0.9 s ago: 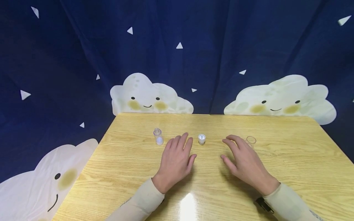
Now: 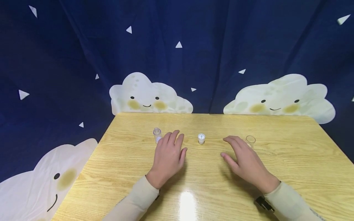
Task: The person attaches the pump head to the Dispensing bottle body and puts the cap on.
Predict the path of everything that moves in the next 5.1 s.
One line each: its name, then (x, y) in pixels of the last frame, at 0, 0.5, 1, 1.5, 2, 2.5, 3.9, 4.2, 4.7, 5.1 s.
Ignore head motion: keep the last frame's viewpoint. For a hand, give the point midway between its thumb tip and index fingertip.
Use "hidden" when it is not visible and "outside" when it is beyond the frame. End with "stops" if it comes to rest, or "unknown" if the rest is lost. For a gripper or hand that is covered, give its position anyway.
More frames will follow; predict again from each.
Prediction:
left hand: (185, 142) (178, 138) (161, 129) (156, 129) (155, 130) (158, 134) (162, 140) (161, 140) (159, 139) (162, 137)

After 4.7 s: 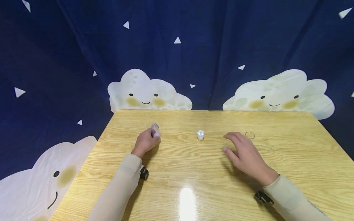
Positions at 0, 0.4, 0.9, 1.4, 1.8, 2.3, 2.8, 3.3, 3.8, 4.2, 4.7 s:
clear plastic bottle body: (156, 131) (158, 128) (159, 127) (161, 129) (165, 128) (171, 129) (177, 136) (181, 139) (182, 140) stops
left hand: (159, 136) (161, 134) (162, 131) (162, 132) (167, 132) (172, 132) (177, 138) (181, 142) (182, 143) stops
right hand: (225, 143) (225, 143) (226, 142) (227, 141) (226, 142) (225, 142) (222, 143) (222, 144) (223, 144) (222, 141) (216, 133)

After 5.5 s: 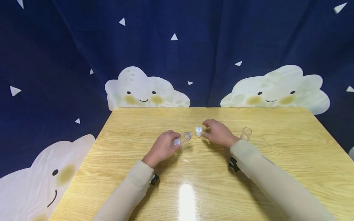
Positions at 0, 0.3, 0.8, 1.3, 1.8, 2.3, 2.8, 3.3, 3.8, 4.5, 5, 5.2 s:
white pump head: (199, 131) (199, 131) (199, 130) (199, 131) (203, 131) (204, 129) (204, 130) (205, 134) (208, 135) (210, 136) (213, 137) (214, 137)
right hand: (204, 130) (201, 129) (200, 131) (200, 132) (204, 132) (205, 130) (205, 131) (206, 134) (208, 135) (211, 136) (213, 136) (215, 137)

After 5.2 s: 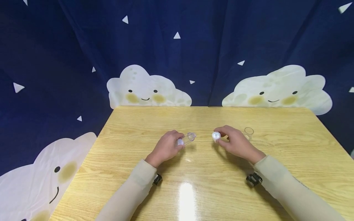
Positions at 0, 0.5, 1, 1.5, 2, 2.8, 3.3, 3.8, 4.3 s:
left hand: (186, 141) (187, 141) (190, 140) (191, 140) stops

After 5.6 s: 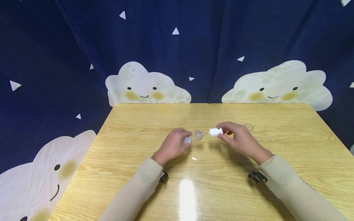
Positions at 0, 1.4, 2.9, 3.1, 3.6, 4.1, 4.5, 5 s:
right hand: (218, 133) (214, 135) (213, 132) (215, 131) (215, 136) (214, 139) (214, 133) (215, 135)

